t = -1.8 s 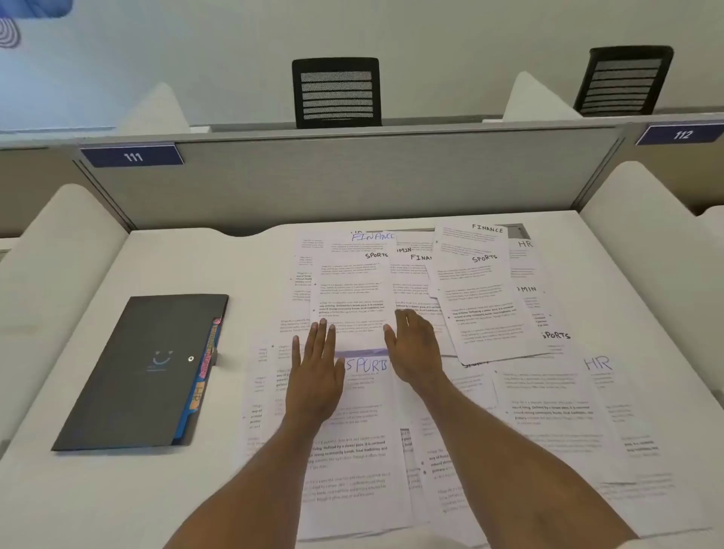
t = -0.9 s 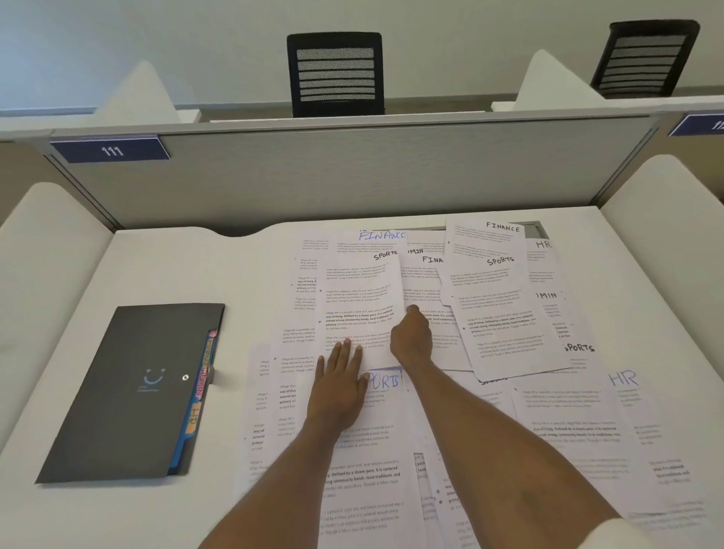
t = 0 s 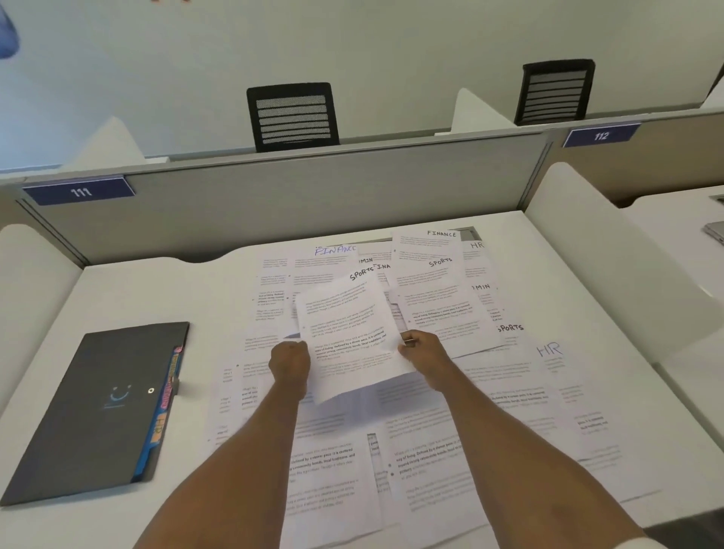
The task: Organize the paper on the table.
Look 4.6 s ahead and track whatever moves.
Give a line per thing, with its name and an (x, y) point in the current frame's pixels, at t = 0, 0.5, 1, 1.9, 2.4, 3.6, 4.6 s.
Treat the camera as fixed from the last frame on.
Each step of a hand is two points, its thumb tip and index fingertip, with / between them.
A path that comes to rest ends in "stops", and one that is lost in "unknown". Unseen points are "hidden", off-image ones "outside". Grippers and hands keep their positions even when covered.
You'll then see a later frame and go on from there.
sheet labeled SPORTS in black: (351, 334) (388, 343) (390, 361) (377, 374) (357, 410) hidden hidden
sheet labeled SPORTS in black: (443, 306) (443, 306) (443, 306) (440, 283) (428, 333) (376, 409) (404, 401)
left hand: (301, 350)/(303, 346) (346, 358)/(344, 353) (351, 378)/(350, 373) (336, 390)/(336, 385) (323, 410)/(328, 405) (331, 424)/(332, 415) (358, 415)/(358, 410)
right hand: (404, 351)/(398, 346) (453, 333)/(450, 332) (467, 320)/(492, 305) (483, 305)/(480, 303) (470, 362)/(468, 362) (426, 420)/(431, 415) (514, 410)/(564, 401)

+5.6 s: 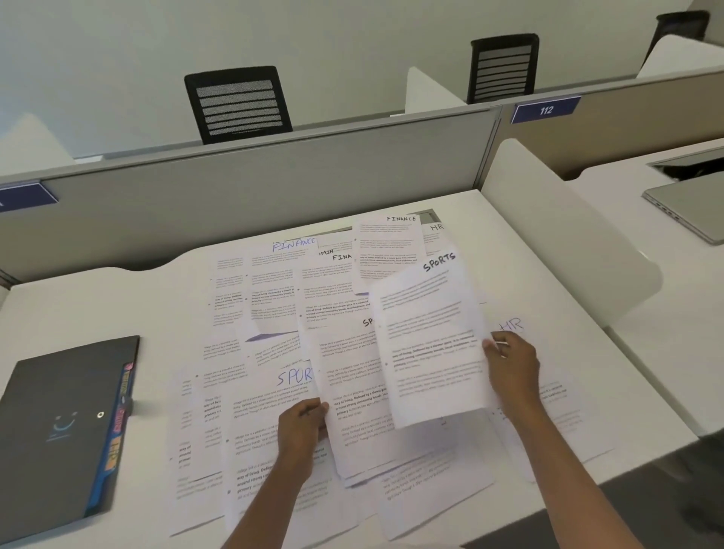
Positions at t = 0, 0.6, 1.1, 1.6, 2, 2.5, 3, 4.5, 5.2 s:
sheet labeled SPORTS in black: (436, 337) (369, 389) (360, 387) (337, 397) (342, 396) (348, 396) (317, 408) hidden hidden
sheet labeled SPORTS in black: (428, 473) (428, 473) (428, 473) (428, 473) (426, 427) (438, 368) (379, 380) (366, 389) (395, 371)
left hand: (324, 410)/(328, 406) (328, 411)/(334, 405) (306, 406)/(309, 396) (285, 415)/(283, 408) (289, 414)/(286, 407) (296, 417)/(296, 409) (299, 417)/(303, 413) (319, 410)/(319, 403) (354, 446)/(290, 408)
right hand: (489, 341)/(487, 338) (423, 388)/(421, 393) (421, 396)/(440, 378) (424, 415)/(451, 389) (447, 382)/(445, 384) (480, 315)/(478, 314) (427, 370)/(415, 361) (409, 391)/(402, 387) (432, 379)/(426, 375)

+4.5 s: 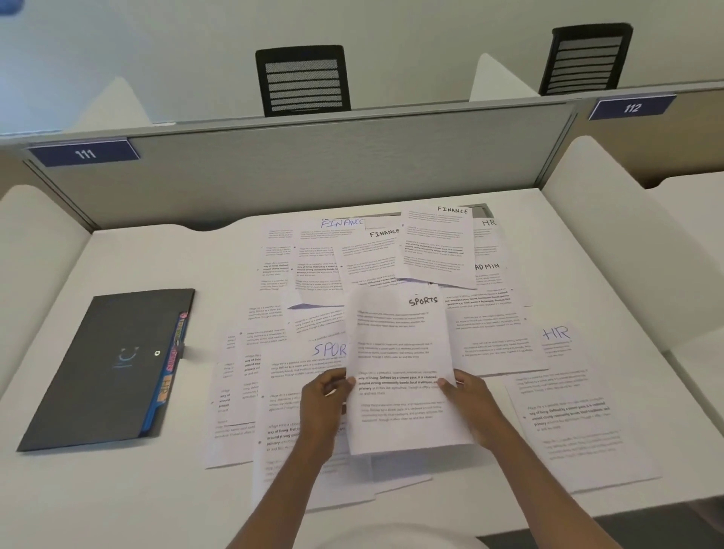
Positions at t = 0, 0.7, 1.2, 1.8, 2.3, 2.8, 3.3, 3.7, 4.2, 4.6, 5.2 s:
sheet labeled SPORTS in black: (402, 368) (440, 353) (454, 359) (473, 364) (496, 372) hidden hidden hidden hidden hidden hidden
sheet labeled SPORTS in blue: (305, 421) (305, 421) (305, 421) (284, 399) (377, 389) (389, 394) (379, 344) (367, 323) (370, 334) stops
left hand: (351, 382)/(351, 375) (379, 423)/(323, 376) (376, 413)/(326, 377) (334, 379)/(333, 385) (420, 377)/(421, 381) (411, 383)/(403, 371) (347, 329)/(349, 320) (335, 319)/(326, 294) (346, 325)/(338, 303) (343, 327)/(338, 305) (333, 326)/(329, 306)
right hand: (441, 379)/(433, 375) (465, 373)/(459, 368) (464, 376)/(458, 372) (465, 380)/(457, 376) (445, 390)/(434, 394) (445, 394)/(436, 388) (431, 343)/(430, 361) (402, 323)/(404, 307) (386, 323)/(394, 304) (387, 300)/(404, 256) (389, 339)/(388, 327)

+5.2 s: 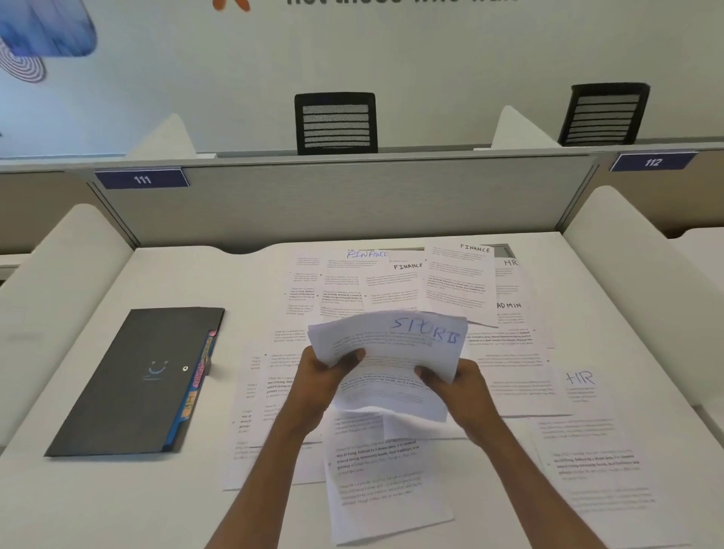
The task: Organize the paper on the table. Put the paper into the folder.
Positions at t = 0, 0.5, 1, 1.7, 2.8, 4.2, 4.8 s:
dark expanding folder with smiley logo: (143, 378) (143, 378) (143, 378) (143, 378) (125, 375) (121, 367) (123, 366)
sheet labeled SPORTS in blue: (388, 362) (393, 372) (354, 367) (255, 389) (226, 359) (162, 366) (165, 368)
left hand: (362, 353)/(359, 334) (364, 373)/(364, 358) (322, 373)/(325, 360) (172, 378)/(172, 369) (128, 373)/(127, 388) (131, 360)/(130, 367) (126, 360)/(126, 369)
right hand: (415, 371)/(415, 359) (410, 382)/(415, 367) (379, 371)/(379, 361) (284, 383)/(284, 378) (253, 352)/(257, 342) (160, 366)/(166, 356) (159, 375)/(172, 369)

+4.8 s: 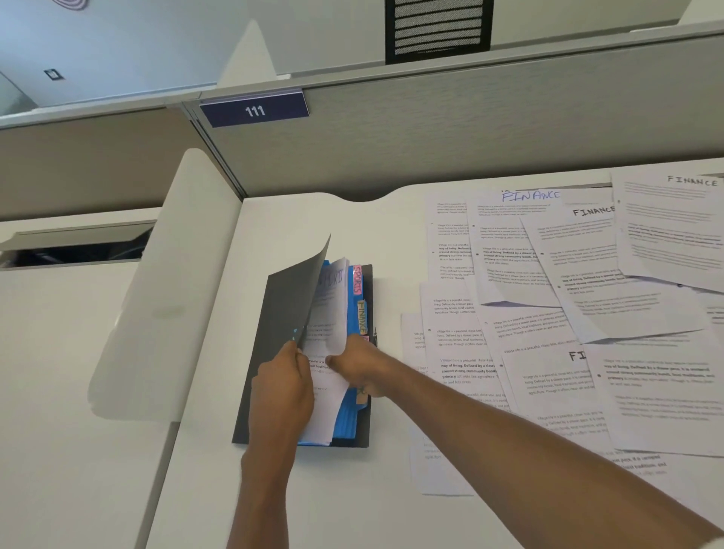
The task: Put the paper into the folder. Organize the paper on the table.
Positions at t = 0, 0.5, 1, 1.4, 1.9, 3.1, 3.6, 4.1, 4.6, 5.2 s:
dark expanding folder with smiley logo: (294, 353) (297, 352) (299, 356) (304, 354) (310, 352) (287, 338) stops
sheet labeled SPORTS in blue: (326, 349) (332, 348) (336, 349) (348, 331) hidden hidden hidden hidden hidden hidden
left hand: (302, 349)/(298, 357) (313, 351)/(305, 354) (318, 358)/(310, 362) (338, 366)/(333, 367) (367, 376)/(350, 368) (460, 422)/(451, 393) (588, 405)/(572, 372) (638, 393)/(618, 349) (670, 319)/(651, 281) (668, 292)/(643, 263)
right hand: (325, 359)/(331, 348) (339, 342)/(340, 346) (347, 348)/(347, 351) (356, 354)/(359, 340) (365, 379)/(366, 365) (551, 387)/(543, 384) (682, 394)/(674, 387) outside outside outside

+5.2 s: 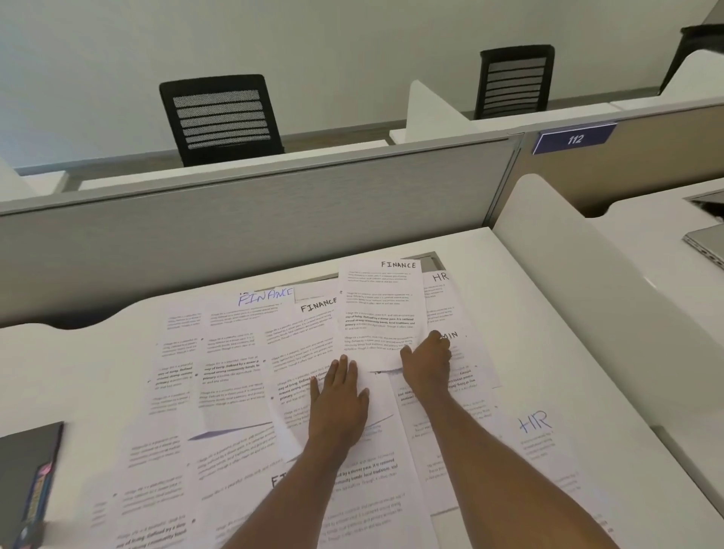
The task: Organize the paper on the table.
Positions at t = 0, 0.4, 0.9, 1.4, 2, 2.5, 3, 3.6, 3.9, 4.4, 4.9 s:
sheet labeled FINANCE in black: (382, 314) (380, 311) (372, 331) (274, 417) (263, 452) (265, 456) (263, 456) (294, 511) outside outside (305, 536)
sheet labeled FINANCE in black: (308, 357) (308, 357) (308, 357) (308, 357) (308, 357) (308, 357) (314, 368) (365, 352) (320, 501) (278, 453) hidden
left hand: (362, 384)/(348, 355) (360, 383)/(348, 355) (292, 377)/(285, 364) (216, 446)/(222, 440) (200, 480)/(206, 473) (203, 481)/(210, 470) (202, 482)/(208, 471) (230, 533)/(243, 527) outside/(263, 547) outside outside
right hand: (409, 346)/(432, 342) (430, 358)/(422, 354) (419, 400)/(413, 391) (342, 475)/(336, 466) (350, 394)/(362, 384) (324, 384)/(362, 354) (356, 359)/(358, 346) (418, 378)/(414, 376) (385, 505)/(376, 508) outside/(374, 547) (381, 525)/(419, 500)

